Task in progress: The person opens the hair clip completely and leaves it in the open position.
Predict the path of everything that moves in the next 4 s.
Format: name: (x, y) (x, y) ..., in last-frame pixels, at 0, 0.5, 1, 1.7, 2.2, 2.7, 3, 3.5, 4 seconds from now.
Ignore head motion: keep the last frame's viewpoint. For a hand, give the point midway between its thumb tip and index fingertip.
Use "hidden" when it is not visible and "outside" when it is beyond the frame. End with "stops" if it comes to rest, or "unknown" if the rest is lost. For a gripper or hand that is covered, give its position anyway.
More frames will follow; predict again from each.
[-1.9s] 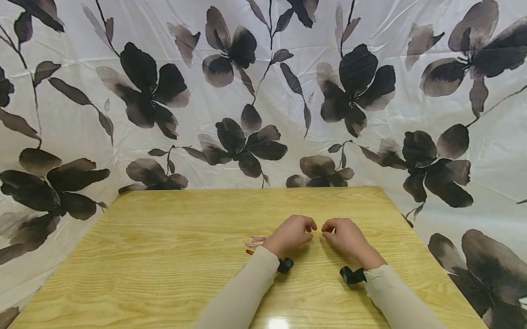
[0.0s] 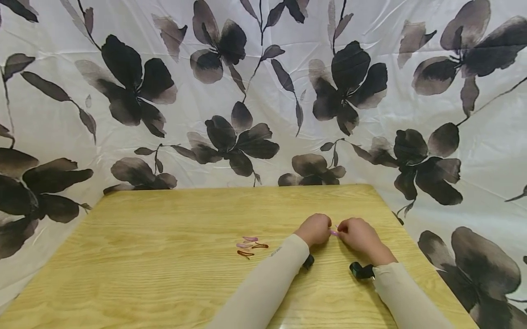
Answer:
bright pink snap hair clip: (334, 233) (334, 234) (332, 235) (326, 231) (318, 231) (310, 229) (304, 229) (292, 231) (279, 232)
left hand: (320, 229) (320, 230) (317, 232) (311, 230) (304, 230) (298, 228) (292, 227) (280, 230) (268, 232)
right hand: (329, 232) (329, 234) (326, 235) (322, 232) (315, 230) (307, 229) (300, 229) (289, 231) (276, 232)

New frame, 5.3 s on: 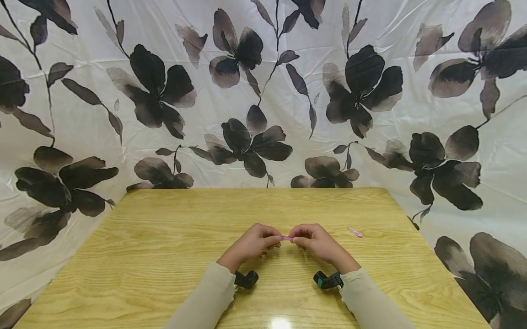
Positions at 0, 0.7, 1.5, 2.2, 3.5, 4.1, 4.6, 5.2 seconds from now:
bright pink snap hair clip: (287, 239) (286, 241) (285, 242) (281, 243) (278, 253) stops
left hand: (275, 239) (274, 240) (274, 240) (270, 241) (266, 249) (266, 249) (266, 248) (274, 241)
right hand: (282, 237) (282, 241) (281, 240) (277, 243) (274, 250) (274, 251) (275, 250) (283, 245)

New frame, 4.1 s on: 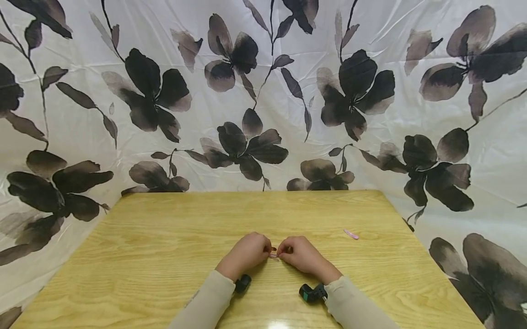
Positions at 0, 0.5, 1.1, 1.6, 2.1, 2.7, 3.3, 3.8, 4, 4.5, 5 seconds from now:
left hand: (262, 252) (262, 250) (270, 243) (288, 237) (302, 236) (311, 233) (319, 234) (326, 234) (328, 232) (331, 231) (335, 231)
right hand: (271, 254) (271, 252) (279, 248) (291, 240) (303, 237) (316, 234) (332, 233) (343, 234) stops

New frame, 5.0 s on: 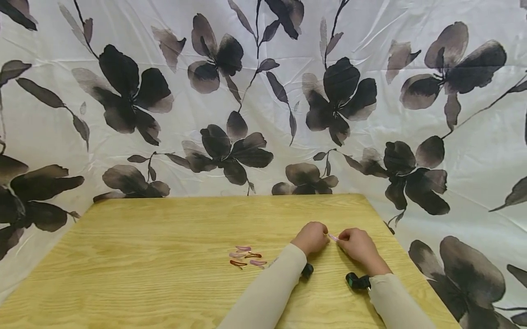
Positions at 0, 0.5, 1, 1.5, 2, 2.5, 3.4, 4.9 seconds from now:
pale pink snap hair clip: (333, 239) (333, 238) (333, 239) (329, 237) (323, 233) (317, 231) (297, 231) (271, 236)
left hand: (320, 235) (320, 234) (320, 238) (316, 234) (311, 231) (304, 229) (284, 229) (259, 234)
right hand: (328, 239) (329, 239) (327, 238) (325, 235) (319, 233) (313, 230) (293, 228) (267, 233)

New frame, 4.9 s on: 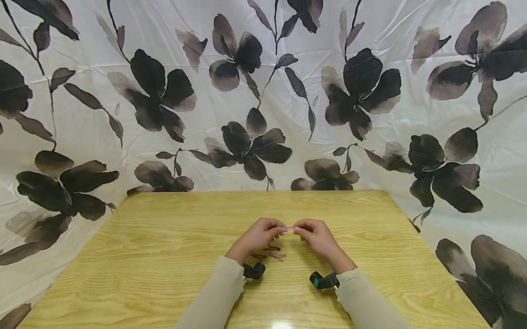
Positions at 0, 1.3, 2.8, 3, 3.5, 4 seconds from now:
pale pink snap hair clip: (289, 229) (287, 232) (269, 259) (270, 259) (269, 264) (269, 265)
left hand: (277, 228) (275, 230) (258, 259) (257, 261) stops
right hand: (285, 227) (283, 229) (266, 257) (266, 258) stops

